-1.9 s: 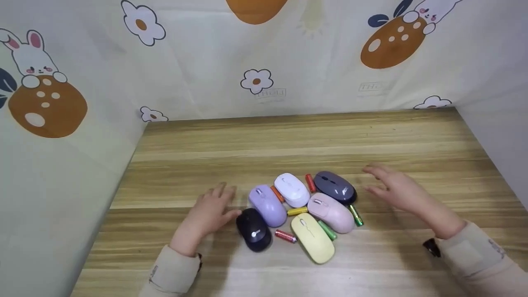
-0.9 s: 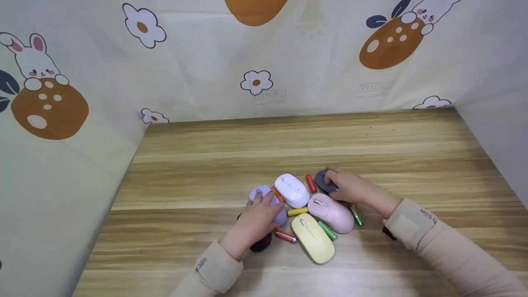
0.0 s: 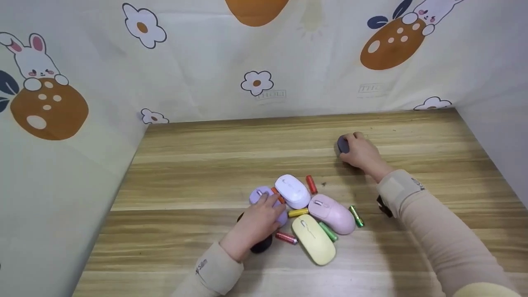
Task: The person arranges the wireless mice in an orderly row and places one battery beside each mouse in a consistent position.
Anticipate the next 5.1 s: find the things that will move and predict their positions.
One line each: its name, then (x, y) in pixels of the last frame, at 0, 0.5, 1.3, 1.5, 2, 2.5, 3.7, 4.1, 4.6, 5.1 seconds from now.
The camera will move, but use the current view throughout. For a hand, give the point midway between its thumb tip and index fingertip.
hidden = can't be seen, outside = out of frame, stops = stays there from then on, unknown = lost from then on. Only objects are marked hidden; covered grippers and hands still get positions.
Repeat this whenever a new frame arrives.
dark green and gold battery: (356, 216) (356, 216) (356, 216) (356, 216) (355, 214) (355, 213) (381, 160) (377, 150) stops
right hand: (340, 148) (343, 147) (342, 145) (344, 142) (349, 213) (349, 220) (375, 165) (370, 154) stops

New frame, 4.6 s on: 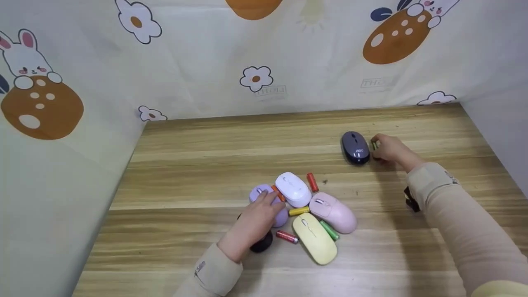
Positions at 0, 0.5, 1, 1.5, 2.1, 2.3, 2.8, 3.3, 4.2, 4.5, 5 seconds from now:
pink wireless mouse: (333, 213) (333, 213) (333, 213) (333, 213) (329, 211) (329, 211) (330, 211) (329, 210) (305, 147) stops
right hand: (369, 150) (369, 150) (369, 148) (361, 131) (313, 209) (316, 212) (316, 213) (318, 211) (297, 140) stops

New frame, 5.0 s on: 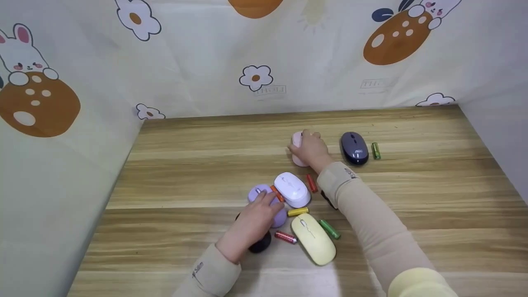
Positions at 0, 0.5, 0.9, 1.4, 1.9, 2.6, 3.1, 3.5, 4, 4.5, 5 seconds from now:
yellow wireless mouse: (314, 239) (314, 239) (314, 239) (314, 239) (314, 239) (311, 239) (311, 238) (331, 213) (376, 214) (374, 218) (375, 219)
right hand: (294, 143) (292, 144) (291, 143) (302, 139) (305, 207) (295, 236) (297, 235) (317, 205) (361, 201) (359, 206) (359, 207)

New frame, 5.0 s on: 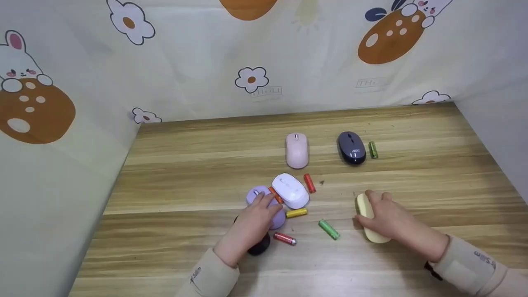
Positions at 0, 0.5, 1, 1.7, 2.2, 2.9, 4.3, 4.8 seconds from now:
light green battery: (329, 229) (329, 229) (329, 229) (325, 228) (326, 219) (329, 208) (314, 149) (315, 151)
right hand: (357, 206) (356, 206) (362, 186) (321, 229) (322, 233) (322, 210) (311, 156) (312, 150)

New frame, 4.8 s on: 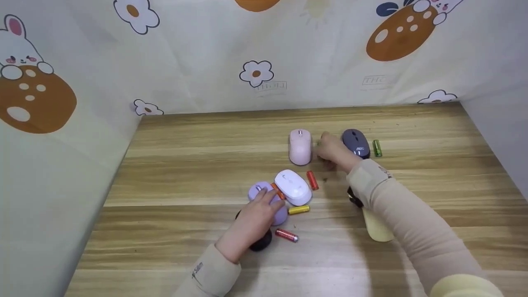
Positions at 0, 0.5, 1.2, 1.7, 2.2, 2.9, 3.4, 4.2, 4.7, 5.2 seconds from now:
yellow battery: (299, 210) (299, 210) (292, 210) (311, 199) (333, 187) (401, 218) (401, 214) (402, 218) hidden hidden
right hand: (316, 147) (300, 177) (296, 213) (291, 214) (328, 192) (397, 220) (397, 217) (348, 172) (281, 183) (277, 189)

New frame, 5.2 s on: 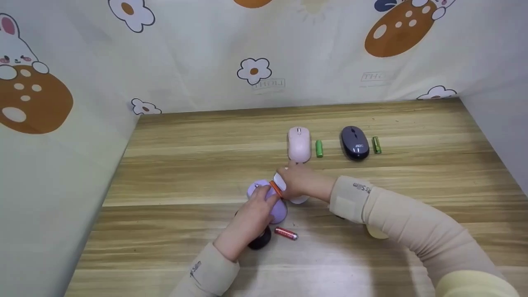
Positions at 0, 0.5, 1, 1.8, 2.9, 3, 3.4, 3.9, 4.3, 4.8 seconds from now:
white wireless mouse: (290, 186) (292, 183) (310, 209) (313, 214) (313, 215) (312, 215) (308, 215) stops
right hand: (276, 187) (277, 184) (295, 204) (301, 202) (306, 222) (305, 222) (300, 221) (298, 220) (306, 172) (308, 179)

